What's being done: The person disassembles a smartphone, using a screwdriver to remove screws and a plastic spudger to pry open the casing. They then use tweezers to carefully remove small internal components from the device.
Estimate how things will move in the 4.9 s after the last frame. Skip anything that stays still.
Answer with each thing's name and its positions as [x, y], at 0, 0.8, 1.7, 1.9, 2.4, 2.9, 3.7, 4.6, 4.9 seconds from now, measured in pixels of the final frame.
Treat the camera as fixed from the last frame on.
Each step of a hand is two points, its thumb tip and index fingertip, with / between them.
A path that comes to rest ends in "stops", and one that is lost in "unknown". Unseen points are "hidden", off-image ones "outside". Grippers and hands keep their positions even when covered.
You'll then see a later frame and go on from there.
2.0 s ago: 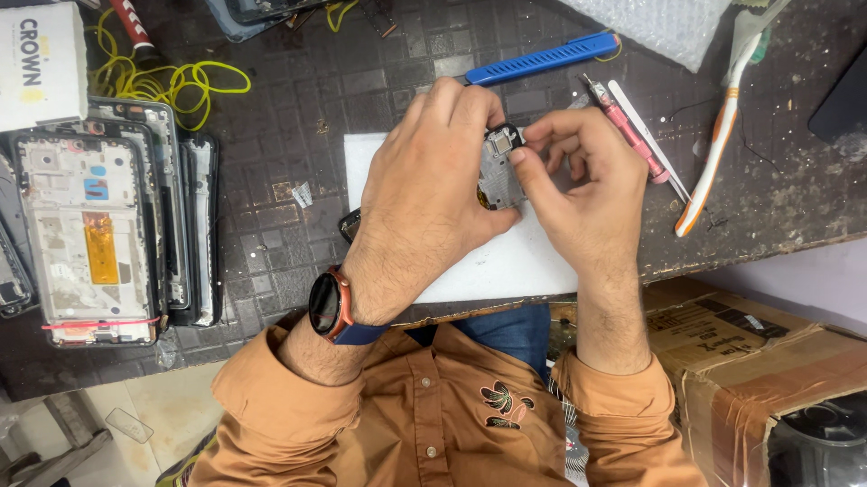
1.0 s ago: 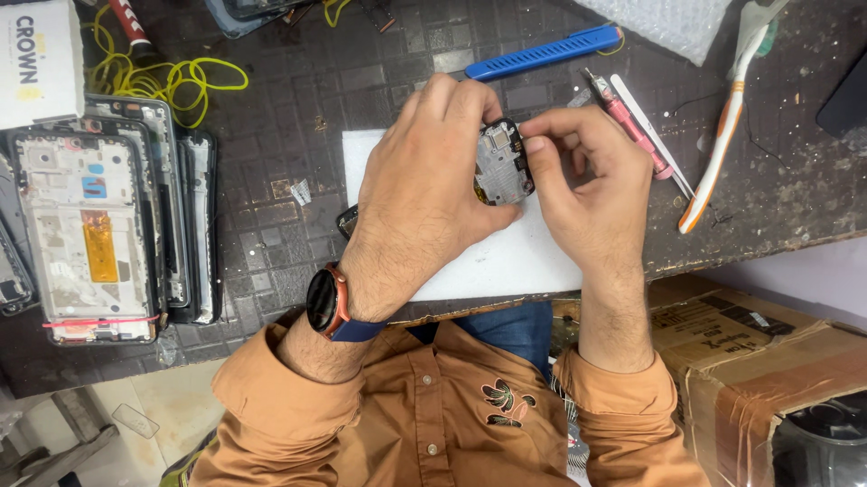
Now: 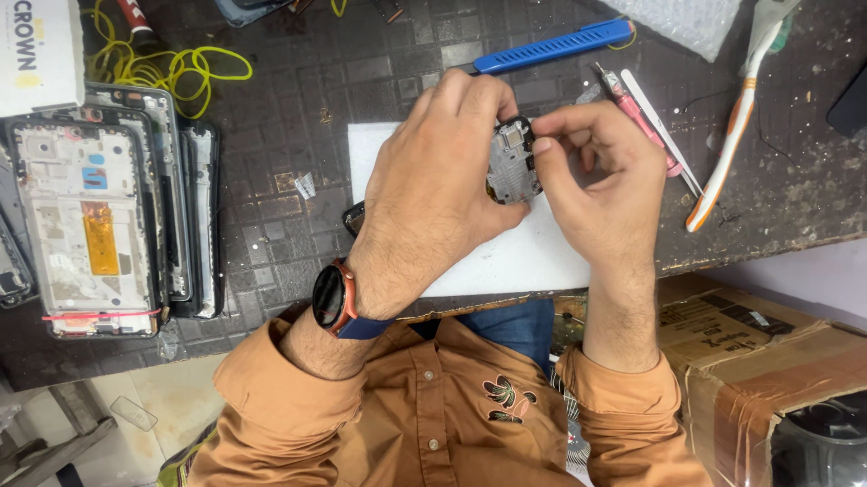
right hand: [541, 141]/[543, 126] [548, 154]/[548, 128] [536, 149]/[540, 135] [542, 151]/[545, 139] [598, 122]/[590, 124] [611, 117]/[594, 120] [606, 119]/[601, 125] [596, 146]/[607, 152] [594, 135]/[598, 130]

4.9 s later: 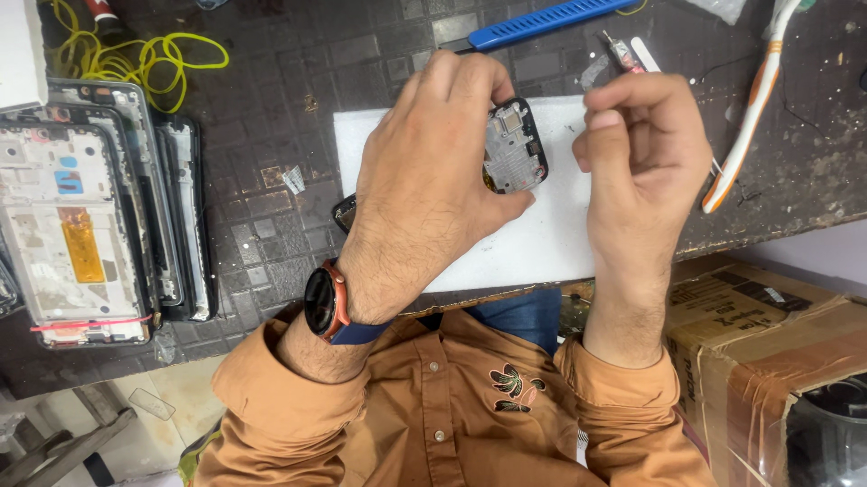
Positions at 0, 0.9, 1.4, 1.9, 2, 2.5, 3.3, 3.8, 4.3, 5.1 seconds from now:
opened smartphone with black frame: [508, 152] [503, 153] [503, 151] [504, 150] [504, 150] [504, 151] [504, 152] [506, 149] [507, 151] [522, 177]
left hand: [520, 195]/[498, 92] [516, 195]/[495, 94] [515, 194]/[494, 96] [518, 194]/[494, 96] [517, 193]/[495, 95] [514, 191]/[498, 94] [517, 192]/[498, 94] [518, 192]/[499, 91] [518, 194]/[502, 92] [534, 219]/[539, 114]
right hand: [597, 111]/[602, 105] [546, 125]/[550, 128] [536, 129]/[540, 128] [534, 129]/[545, 120] [537, 127]/[546, 118] [536, 119]/[546, 112] [540, 124]/[544, 118] [542, 119]/[545, 115] [541, 122]/[547, 110] [598, 113]/[602, 112]

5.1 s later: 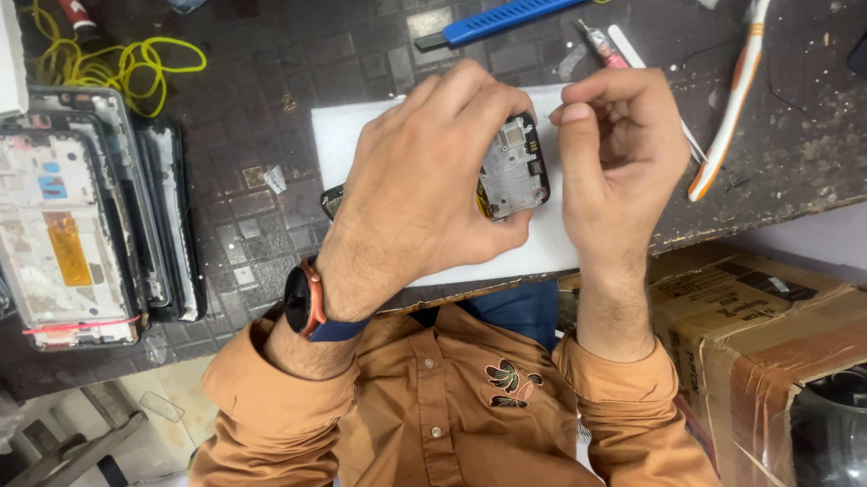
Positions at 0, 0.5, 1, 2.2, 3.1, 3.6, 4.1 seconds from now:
thin metal spudger: [627, 50] [627, 50] [678, 95] [644, 168] [648, 163] [652, 162] [663, 162]
right hand: [580, 104]/[583, 103] [688, 155]/[687, 124] [709, 140]/[698, 105] [569, 150]/[579, 153] [569, 152]/[580, 158] [571, 147]/[582, 153] [575, 151]/[587, 151]

